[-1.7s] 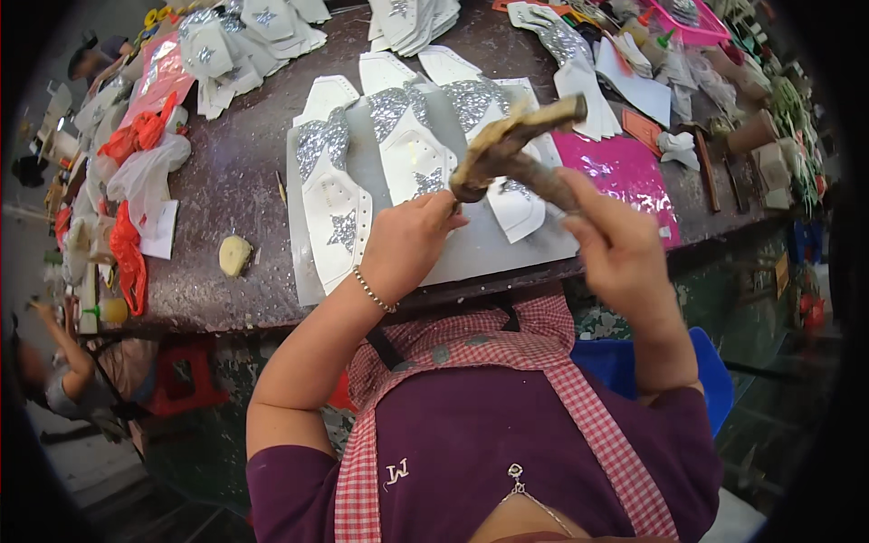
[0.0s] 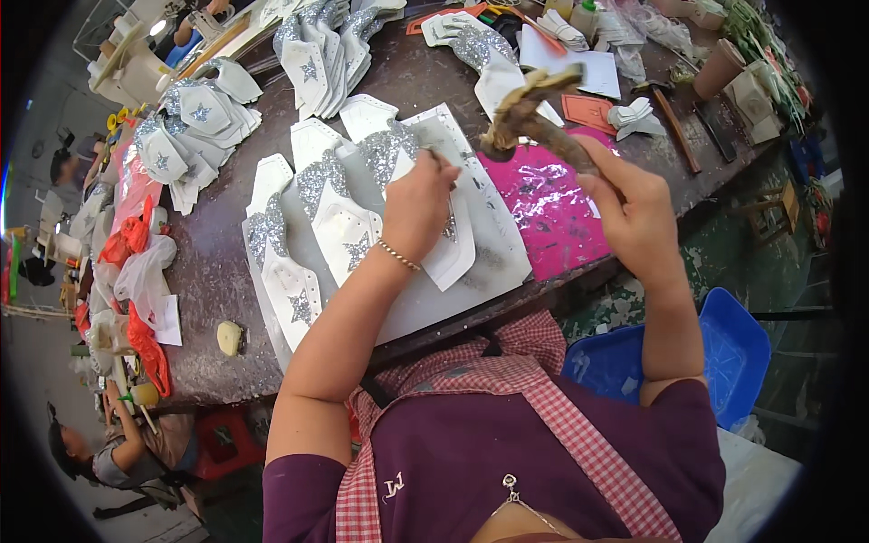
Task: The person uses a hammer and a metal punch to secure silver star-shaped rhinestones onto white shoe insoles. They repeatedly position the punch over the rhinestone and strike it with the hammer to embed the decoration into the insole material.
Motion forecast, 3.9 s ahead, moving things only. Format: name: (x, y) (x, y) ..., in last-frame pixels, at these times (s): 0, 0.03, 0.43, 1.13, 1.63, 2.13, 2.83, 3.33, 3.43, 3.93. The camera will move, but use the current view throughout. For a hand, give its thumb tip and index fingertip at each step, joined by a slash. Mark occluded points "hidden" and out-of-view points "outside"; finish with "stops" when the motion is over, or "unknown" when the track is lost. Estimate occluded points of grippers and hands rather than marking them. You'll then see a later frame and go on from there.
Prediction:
claw hammer with wrapped head: (540, 128) (544, 129) (568, 141) (569, 155) (600, 111) (575, 135) (536, 145) (562, 165) (558, 165) (539, 157)
small metal punch: (439, 163) (423, 155) (443, 167) (433, 177) (439, 177) (435, 180) (458, 186) (434, 187) (441, 190) (452, 196)
left hand: (458, 172)/(445, 169) (455, 171)/(442, 169) (459, 183)/(443, 185) (455, 190)/(443, 192) (454, 189)/(444, 192) (457, 192)/(441, 198) (464, 196)/(449, 197) (458, 204)/(442, 207) (461, 208)/(448, 205) (463, 209)/(451, 211)
right hand: (589, 176)/(583, 137) (590, 181)/(585, 143) (603, 194)/(600, 160) (600, 206)/(600, 168) (618, 184)/(617, 138) (599, 199)/(597, 159) (595, 195)/(586, 153) (592, 222)/(591, 184) (596, 217)/(594, 177) (592, 211)/(587, 169)

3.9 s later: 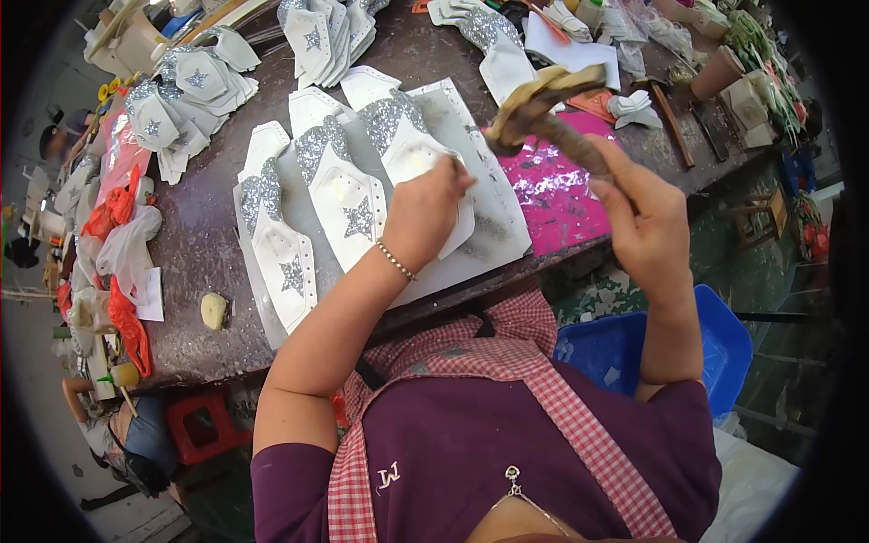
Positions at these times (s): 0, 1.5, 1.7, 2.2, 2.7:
claw hammer with wrapped head: (550, 128) (569, 154) (661, 112) (581, 164) (566, 175)
small metal punch: (455, 166) (448, 186) (467, 204) (439, 176) hidden
left hand: (466, 179)/(453, 181) (464, 207)/(454, 202) (476, 219)/(464, 213) (456, 195)/(446, 195) (248, 239)/(244, 231)
right hand: (599, 183)/(595, 143) (606, 207)/(604, 168) (667, 195)/(665, 136) (611, 213)/(609, 171) (550, 173)/(550, 148)

